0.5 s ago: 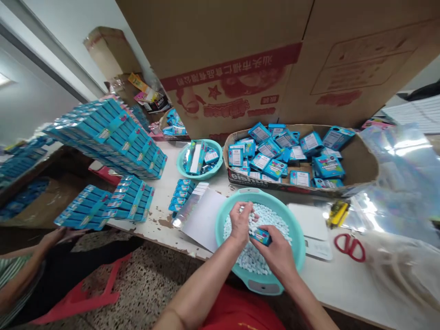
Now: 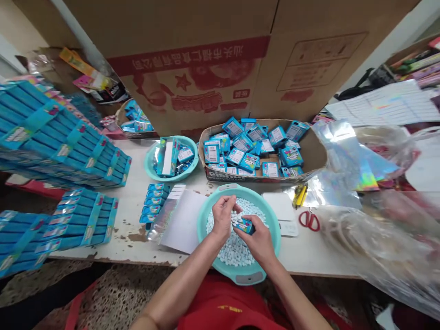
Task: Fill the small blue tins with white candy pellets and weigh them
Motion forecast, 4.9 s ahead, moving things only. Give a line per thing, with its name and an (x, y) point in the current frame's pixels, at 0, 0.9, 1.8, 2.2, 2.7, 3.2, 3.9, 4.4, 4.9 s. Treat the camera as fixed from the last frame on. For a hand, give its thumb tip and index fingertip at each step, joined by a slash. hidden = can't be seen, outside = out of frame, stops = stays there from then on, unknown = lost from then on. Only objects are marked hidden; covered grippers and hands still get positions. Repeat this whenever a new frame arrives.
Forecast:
small blue candy tin: (243, 225) (248, 223) (264, 221) (262, 226) (257, 232) (254, 228) (259, 229) (258, 232) (266, 233)
left hand: (234, 195)/(235, 202) (237, 199)/(238, 202) (253, 231)/(246, 225) (242, 218)/(242, 223) (238, 204)/(238, 212) (240, 201)/(242, 212) (248, 202)/(249, 211) (237, 206)/(242, 212) (178, 215)/(174, 212)
right hand: (236, 226)/(241, 219) (242, 226)/(243, 217) (263, 225)/(263, 215) (259, 230)/(260, 221) (251, 233)/(251, 225) (251, 234)/(251, 223) (255, 234)/(255, 224) (254, 236)/(254, 225) (263, 238)/(264, 227)

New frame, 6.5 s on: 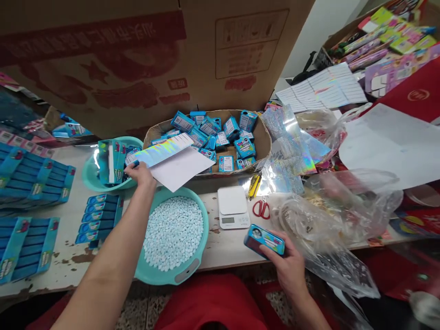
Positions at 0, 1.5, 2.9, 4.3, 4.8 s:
small blue candy tin: (265, 241) (284, 256) (245, 209) (230, 206) (230, 206)
right hand: (260, 244)/(265, 235) (281, 258)/(284, 249) (245, 214)/(249, 202) (252, 229)/(253, 220) (251, 224)/(253, 217)

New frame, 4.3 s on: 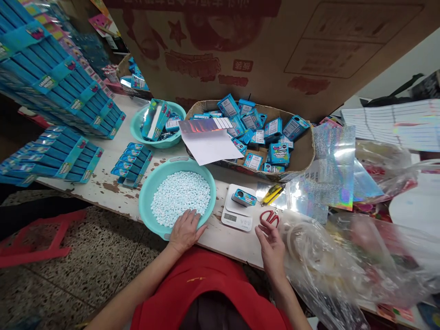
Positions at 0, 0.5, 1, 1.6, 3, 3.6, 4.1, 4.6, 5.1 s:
small blue candy tin: (244, 198) (244, 198) (242, 198) (192, 201) (247, 200) (247, 200) (247, 200) (247, 200) (242, 202)
left hand: (205, 224)/(200, 214) (200, 211)/(199, 204) (176, 189)/(176, 198) (172, 169)/(176, 184) (182, 218)/(179, 208) (184, 215)/(182, 209) (186, 215)/(187, 210) (175, 211)/(181, 210) (195, 202)/(201, 203)
right hand: (258, 227)/(261, 221) (259, 223)/(262, 218) (236, 201)/(244, 194) (185, 206)/(191, 196) (256, 206)/(263, 199) (261, 226)/(263, 222) (261, 229)/(262, 226) (257, 215)/(260, 210) (239, 203)/(244, 198)

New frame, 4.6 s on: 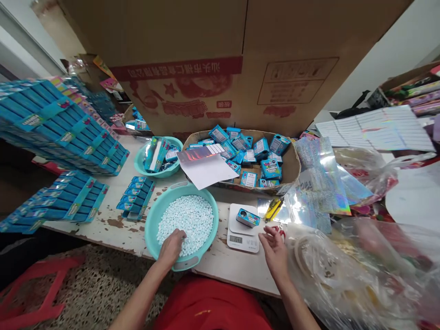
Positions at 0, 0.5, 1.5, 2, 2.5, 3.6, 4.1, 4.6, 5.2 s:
small blue candy tin: (248, 218) (243, 220) hidden hidden (144, 223) (116, 233) (106, 224) (117, 216) (120, 212)
left hand: (180, 239)/(186, 237) (198, 226)/(204, 227) (144, 171)/(148, 169) (153, 161)/(160, 161) (170, 162)/(171, 161) (117, 235)/(123, 230) (107, 227)/(115, 222) (112, 214)/(118, 211) (112, 211)/(118, 210)
right hand: (260, 232)/(263, 226) (240, 221)/(245, 215) unknown

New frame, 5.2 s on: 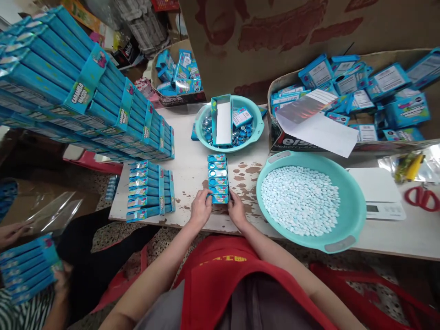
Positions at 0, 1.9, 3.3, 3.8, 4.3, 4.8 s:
small blue candy tin: (219, 198) (225, 211) hidden (224, 219) stops
holographic sticker sheet with white backing: (316, 123) (316, 123) hidden (339, 117) (287, 190) (284, 189)
small display tray of blue tins: (218, 180) (222, 189) (221, 196) stops
left hand: (209, 198)/(213, 196) (215, 189)/(213, 183) (235, 204)/(229, 185) (319, 102)/(325, 102) (291, 146)/(286, 150) (287, 149)/(286, 154)
right hand: (229, 202)/(227, 189) (225, 190)/(224, 183) unknown

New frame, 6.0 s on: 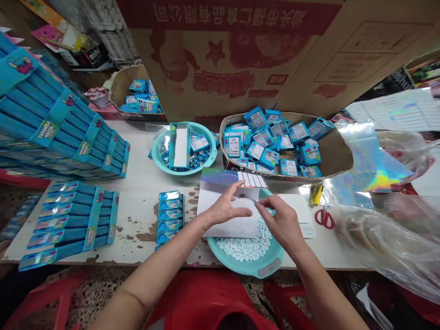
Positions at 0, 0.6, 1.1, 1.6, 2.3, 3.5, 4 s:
holographic sticker sheet with white backing: (230, 204) (230, 204) (230, 204) (230, 204) (227, 212) (228, 213) (227, 207)
holographic sticker strip: (249, 195) (167, 209) (164, 198) (166, 197) stops
left hand: (249, 205)/(246, 182) (162, 210)/(163, 207) (156, 199)/(158, 195) (162, 200)/(161, 200) (227, 175)/(227, 180) (228, 178)/(229, 183) (236, 200)/(238, 194)
right hand: (258, 203)/(260, 207) (179, 209)/(180, 213) (172, 198)/(173, 197) (174, 195)/(176, 191) (236, 183)/(236, 174) (237, 193)/(237, 192) (244, 207)/(246, 211)

